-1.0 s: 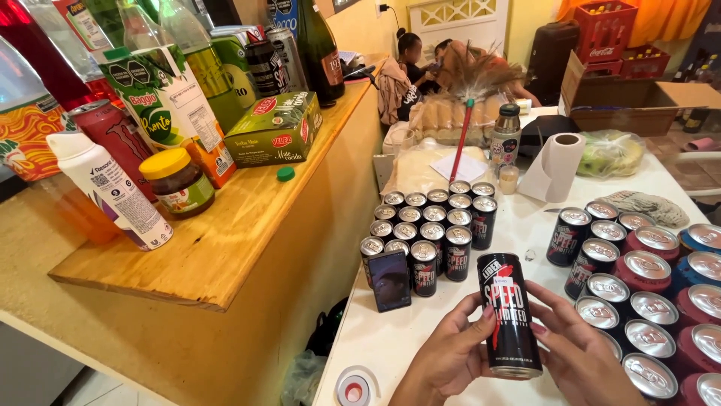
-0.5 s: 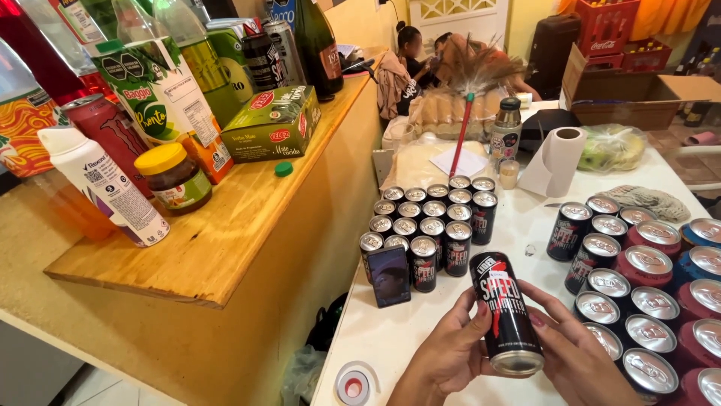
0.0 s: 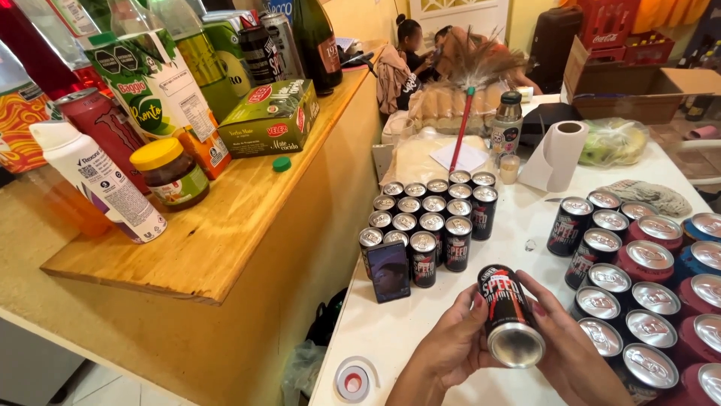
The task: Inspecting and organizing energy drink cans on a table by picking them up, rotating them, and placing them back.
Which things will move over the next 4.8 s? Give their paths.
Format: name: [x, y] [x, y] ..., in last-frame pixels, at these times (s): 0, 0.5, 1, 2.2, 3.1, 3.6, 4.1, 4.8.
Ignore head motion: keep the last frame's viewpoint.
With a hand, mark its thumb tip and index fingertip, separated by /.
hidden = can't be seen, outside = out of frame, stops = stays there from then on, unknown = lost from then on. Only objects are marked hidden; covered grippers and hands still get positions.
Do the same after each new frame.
left hand: [485, 299]/[496, 285] [477, 287]/[494, 293] [479, 286]/[493, 289] [490, 292]/[490, 281] [503, 306]/[494, 271] [504, 321]/[477, 266] [496, 297]/[491, 281] [493, 308]/[485, 268]
right hand: [534, 308]/[513, 272] [532, 299]/[505, 276] [535, 299]/[505, 280] [640, 287]/[564, 273] [532, 303]/[505, 293] [537, 297]/[505, 285] [525, 296]/[490, 293] [523, 301]/[499, 291]

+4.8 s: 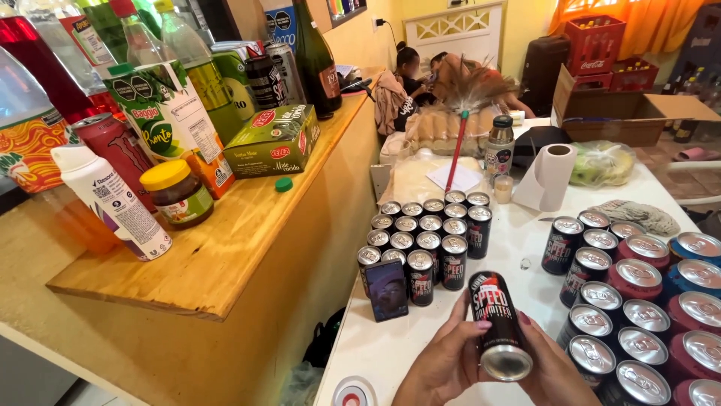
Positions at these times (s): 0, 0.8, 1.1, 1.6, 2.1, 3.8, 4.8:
black Speed energy drink can: [498, 325] [499, 333] [508, 352] [543, 264] [550, 272] [547, 262] [547, 262]
black Speed energy drink can: [477, 232] [477, 232] [477, 232] [477, 232] [477, 232] [486, 241] [499, 339]
left hand: [489, 324]/[481, 285] [525, 382]/[508, 317] [511, 390]/[500, 337] [473, 372]/[452, 327] [423, 348]/[405, 322] [225, 363]/[251, 339] [492, 333]/[468, 280]
right hand: [519, 318]/[495, 308] [510, 344]/[511, 308] [494, 364]/[508, 314] [537, 262]/[549, 241] [541, 261]/[564, 241] [487, 248]/[494, 228] [525, 342]/[513, 295]

